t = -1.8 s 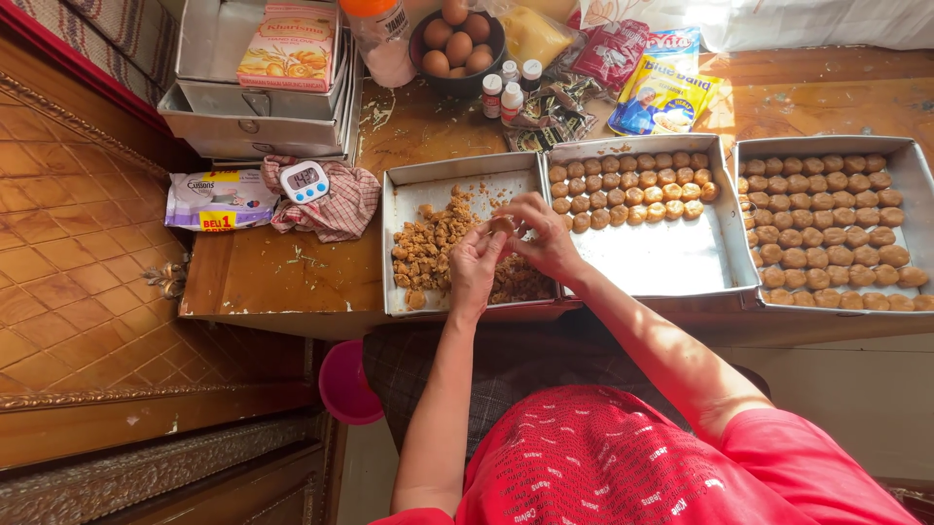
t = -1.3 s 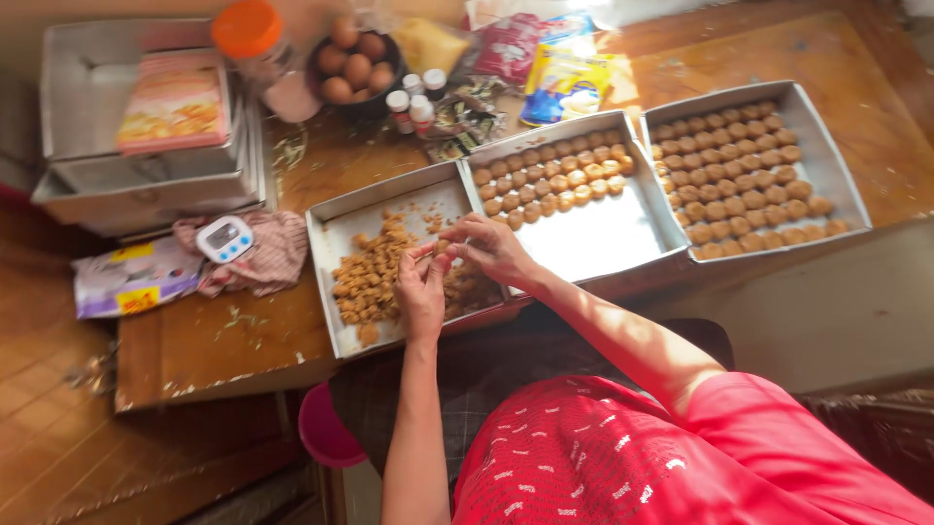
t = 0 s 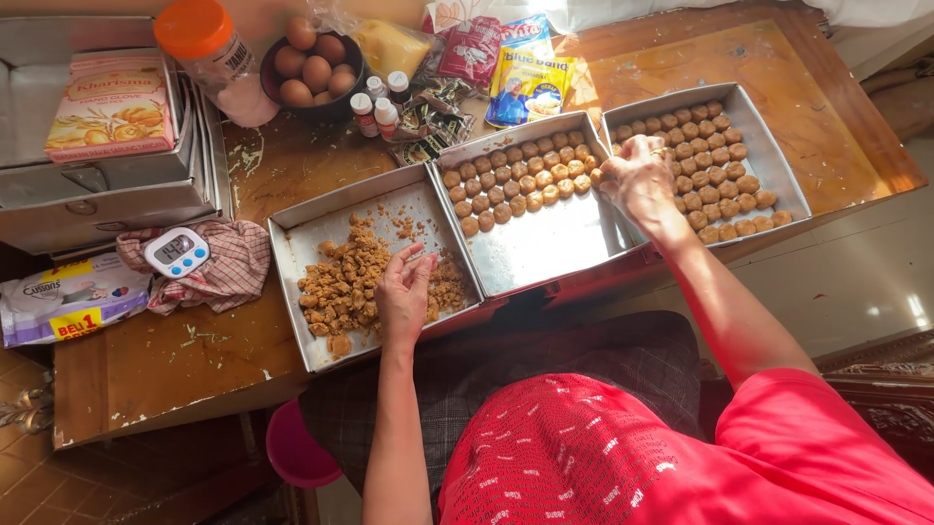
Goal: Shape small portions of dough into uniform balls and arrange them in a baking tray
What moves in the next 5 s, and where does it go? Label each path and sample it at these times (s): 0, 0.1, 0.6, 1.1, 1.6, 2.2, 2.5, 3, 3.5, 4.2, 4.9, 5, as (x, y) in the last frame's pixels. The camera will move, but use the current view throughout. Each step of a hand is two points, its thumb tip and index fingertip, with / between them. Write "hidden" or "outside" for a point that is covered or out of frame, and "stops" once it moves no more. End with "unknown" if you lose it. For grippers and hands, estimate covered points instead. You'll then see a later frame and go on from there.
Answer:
left hand: (430, 260)/(424, 246) (430, 260)/(424, 246) (430, 262)/(425, 247) (376, 267)/(370, 253) (368, 280)/(348, 263) (372, 287)/(347, 268) (373, 288)/(346, 269) (369, 286)/(344, 269) (369, 284)/(344, 268) (372, 283)/(358, 275) (361, 280)/(363, 291) (361, 280)/(360, 291)
right hand: (604, 185)/(608, 176) (601, 189)/(605, 179) (599, 185)/(605, 178) (575, 187)/(576, 167) (418, 277)/(395, 260) (362, 251)/(366, 251) (377, 255)/(373, 252) (366, 236)/(352, 224) (358, 235)/(358, 234) (346, 271)/(361, 275) (355, 243)/(371, 254) (355, 243)/(370, 254)

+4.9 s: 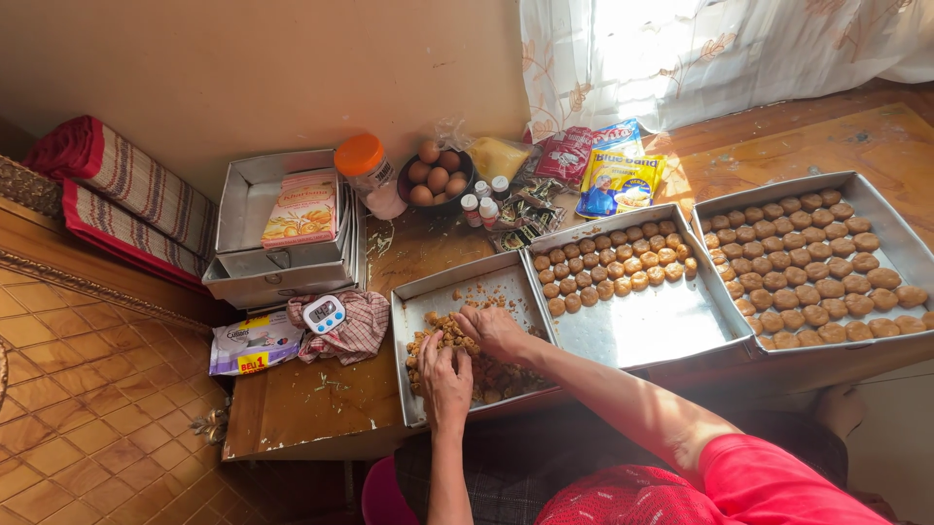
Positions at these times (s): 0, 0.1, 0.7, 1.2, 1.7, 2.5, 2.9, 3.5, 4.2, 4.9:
right hand: (457, 315)/(469, 326) (457, 316)/(469, 326) (453, 332)/(456, 332) (458, 309)/(487, 334) (451, 340)/(456, 344) (461, 313)/(458, 314) (458, 313)/(454, 307) (454, 318)/(472, 325) (462, 318)/(455, 313) (460, 306)/(469, 317)

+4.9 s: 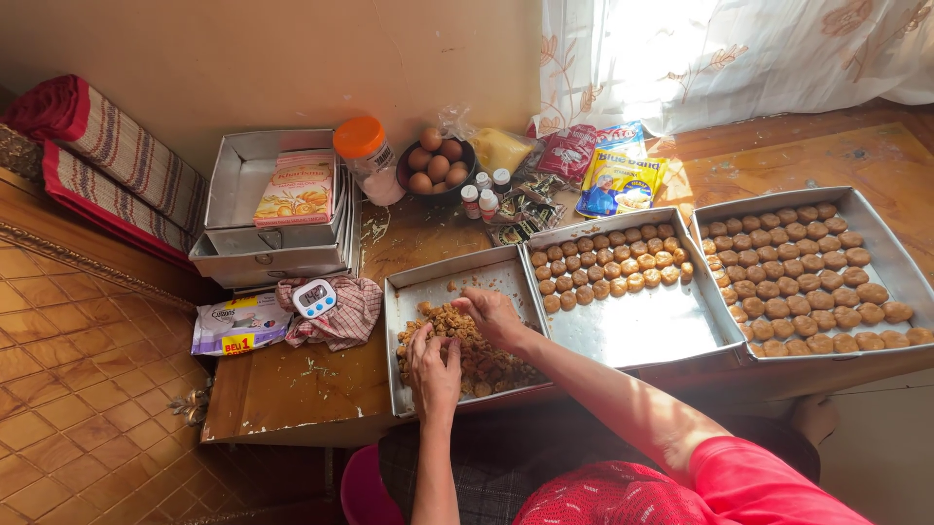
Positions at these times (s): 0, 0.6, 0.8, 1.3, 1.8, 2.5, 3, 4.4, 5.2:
small brown dough ball: hidden hidden hidden hidden hidden (445, 319) (471, 328) stops
left hand: (455, 338)/(452, 345) (455, 339)/(452, 345) (455, 338)/(452, 345) (455, 338)/(452, 345) (455, 339)/(452, 346) (448, 318)/(458, 319) (464, 321)/(471, 318) (455, 324)/(462, 319) (480, 330)/(477, 320)
right hand: (455, 297)/(463, 309) (456, 301)/(457, 303) (462, 299)/(449, 291) (454, 304)/(454, 296) (455, 296)/(455, 303) (453, 338)/(438, 301) (466, 345)/(465, 321) (478, 312)/(466, 310) (469, 339)/(467, 325)

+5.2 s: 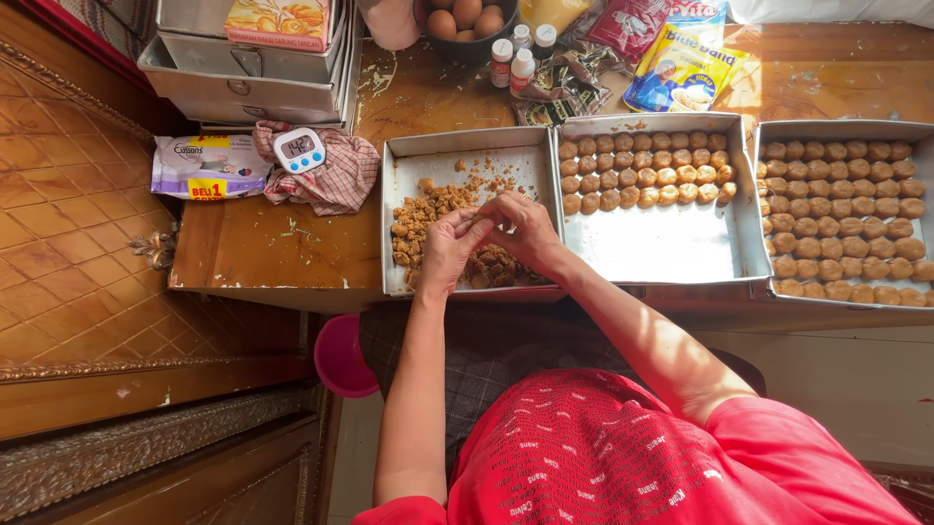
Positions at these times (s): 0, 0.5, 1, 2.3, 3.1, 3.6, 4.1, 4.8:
left hand: (494, 219)/(492, 208) (482, 211)/(491, 207) (480, 214)/(487, 209) (488, 214)/(490, 206) (481, 211)/(480, 201) (485, 215)/(483, 203) (484, 215)/(483, 205) (469, 210)/(468, 202)

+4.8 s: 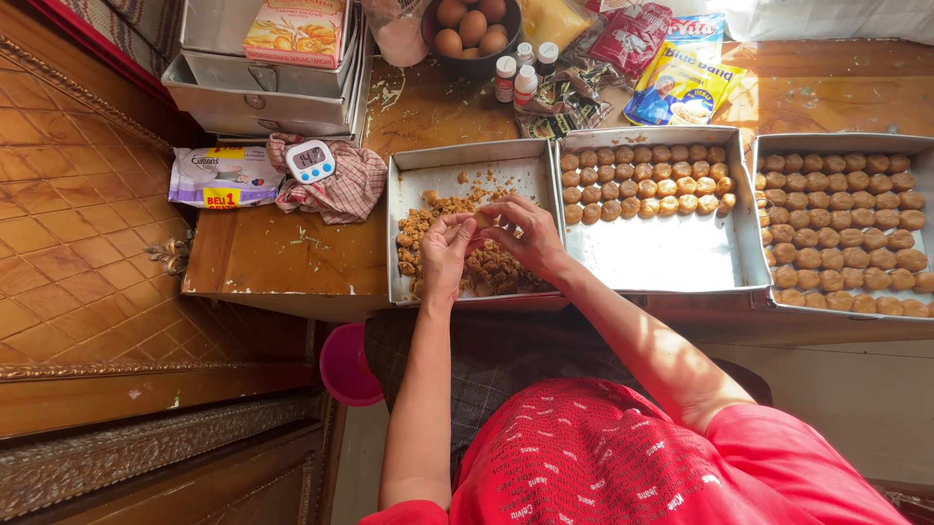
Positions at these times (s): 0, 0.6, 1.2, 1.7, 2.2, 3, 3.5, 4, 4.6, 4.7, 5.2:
small brown dough ball: (479, 222) (482, 222) (487, 222) (487, 222) (478, 218) (480, 222) (585, 225) (577, 232) stops
left hand: (473, 220)/(473, 212) (481, 221)/(475, 211) (494, 228)/(487, 214) (477, 220)/(483, 217) (475, 220)/(474, 209) (487, 223)/(479, 212) (488, 225)/(484, 212) (489, 226)/(485, 212) (500, 243)/(486, 217) (500, 246)/(485, 218) (477, 255)/(461, 229)
right hand: (479, 230)/(483, 211) (479, 235)/(485, 212) (474, 239)/(480, 217) (477, 238)/(484, 210) (484, 229)/(481, 212) (481, 232)/(476, 211) (583, 238)/(588, 215) (576, 244)/(582, 224) (705, 389)/(709, 370) (707, 387)/(710, 374) (698, 390)/(689, 375)

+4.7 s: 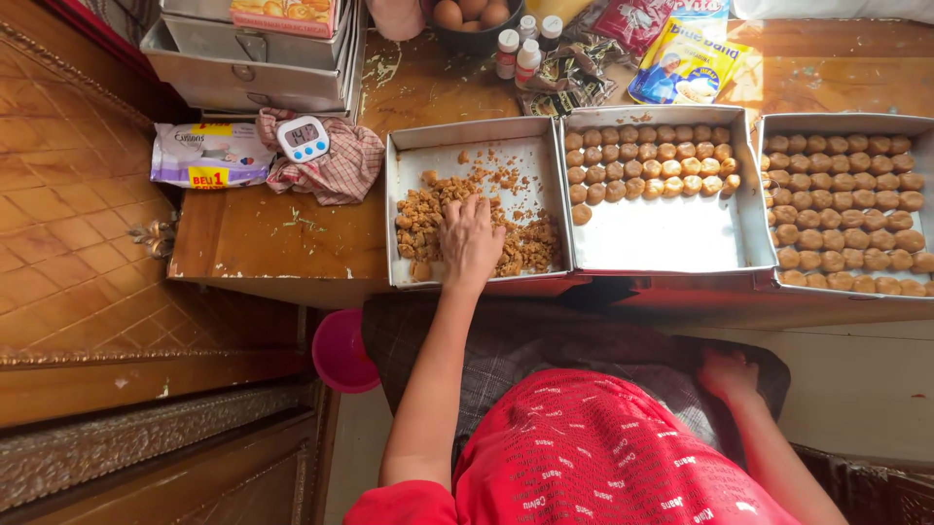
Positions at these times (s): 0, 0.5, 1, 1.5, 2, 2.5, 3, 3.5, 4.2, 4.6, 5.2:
small lump of crumbly dough: hidden hidden hidden hidden (471, 210) (479, 202) (480, 198) (485, 188) (485, 194) (479, 196) (478, 191)
left hand: (501, 227)/(486, 199) (478, 237)/(461, 210) (463, 236)/(450, 199) (450, 235)/(447, 201) (451, 233)/(451, 207) (453, 234)/(453, 208) (456, 234)/(454, 209) (456, 232)/(455, 209) (456, 232)/(453, 208) (456, 232)/(453, 210) (456, 217)/(444, 198)
right hand: (701, 369)/(703, 356) (693, 371)/(684, 356) (526, 274)/(518, 260) (479, 218)/(467, 215) (475, 210)/(472, 205) (469, 191)/(469, 201) (475, 191)/(469, 187) (478, 186)/(470, 175) (476, 180)/(484, 209) (484, 185)/(466, 182) (487, 172)/(462, 175)

